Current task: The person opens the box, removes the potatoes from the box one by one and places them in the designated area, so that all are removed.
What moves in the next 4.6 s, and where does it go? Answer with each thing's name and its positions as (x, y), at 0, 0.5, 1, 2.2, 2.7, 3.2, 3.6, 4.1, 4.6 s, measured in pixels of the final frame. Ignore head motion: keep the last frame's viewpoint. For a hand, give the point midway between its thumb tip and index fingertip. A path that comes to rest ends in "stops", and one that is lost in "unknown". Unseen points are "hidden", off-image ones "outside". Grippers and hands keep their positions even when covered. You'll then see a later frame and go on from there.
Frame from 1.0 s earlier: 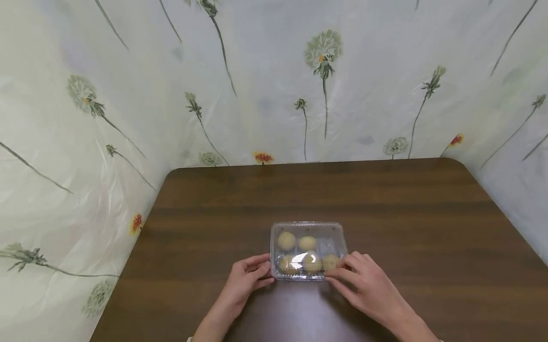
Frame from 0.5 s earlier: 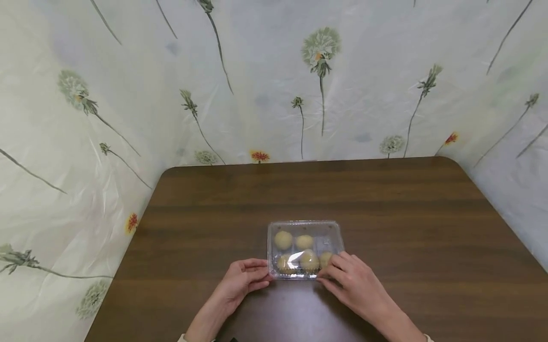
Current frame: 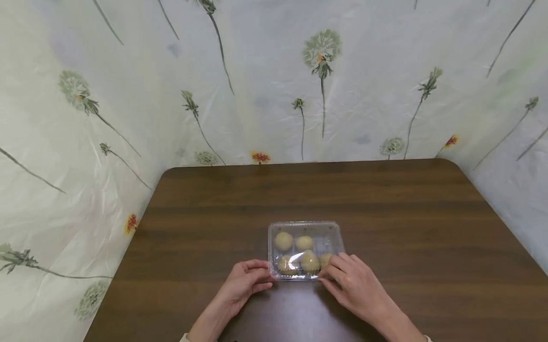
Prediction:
clear plastic clamshell box lid: (306, 249) (306, 248) (307, 247) (303, 201) stops
right hand: (329, 274) (331, 272) (331, 269) (352, 253) (338, 254) (334, 256) (331, 257) (326, 257) (326, 255)

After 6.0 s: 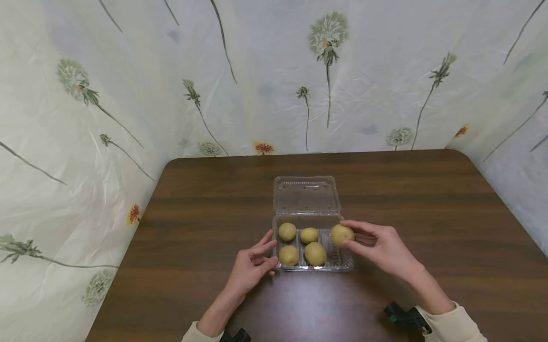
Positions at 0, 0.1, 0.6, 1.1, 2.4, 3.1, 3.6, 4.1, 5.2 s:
small yellow potato: (342, 236) (344, 234) (355, 227) (364, 223) (374, 216) (373, 213) (376, 215) (371, 211) (375, 213)
right hand: (350, 231) (353, 229) (364, 223) (375, 220) (384, 211) (382, 208) (386, 210) (381, 208) (389, 211)

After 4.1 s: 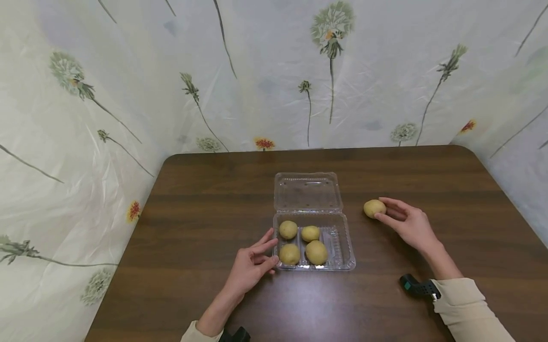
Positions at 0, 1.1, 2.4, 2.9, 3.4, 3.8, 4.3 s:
right hand: (384, 206) (393, 209) (363, 235) (346, 238) (333, 242) (327, 243) (324, 244)

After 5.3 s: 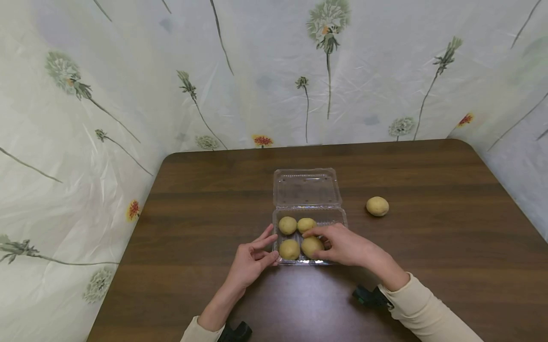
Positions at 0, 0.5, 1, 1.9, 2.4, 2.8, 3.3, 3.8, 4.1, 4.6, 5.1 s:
round yellow potato: (312, 247) (315, 245) (317, 244) (329, 240) (338, 238) (343, 237) (350, 236) (359, 235) (363, 234) (372, 233) (379, 233)
right hand: (317, 244) (320, 240) (323, 240) (337, 237) (345, 235) (350, 233) (358, 233) (366, 232) (371, 231) (379, 230) (385, 231)

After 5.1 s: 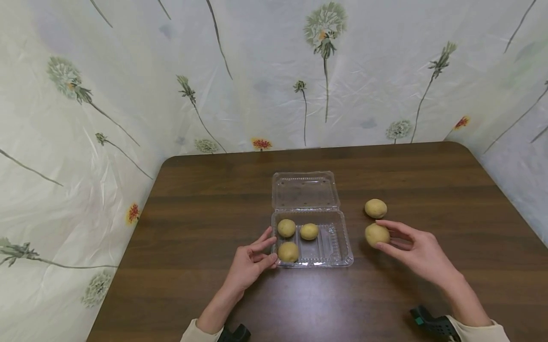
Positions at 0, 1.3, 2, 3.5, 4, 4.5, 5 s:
round yellow potato: (377, 235) (393, 231) (398, 224) (397, 211) stops
right hand: (383, 232) (399, 228) (404, 220) (403, 206) (403, 205) (404, 205) (411, 206)

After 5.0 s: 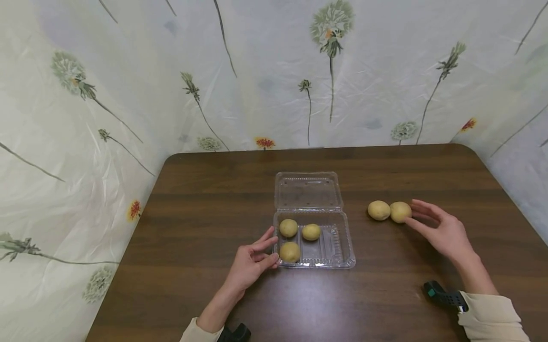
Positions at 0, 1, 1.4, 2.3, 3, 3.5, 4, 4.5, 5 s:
right hand: (416, 209) (402, 227) (386, 230) (346, 232) (325, 230) (317, 232) (316, 231) (317, 232) (323, 231)

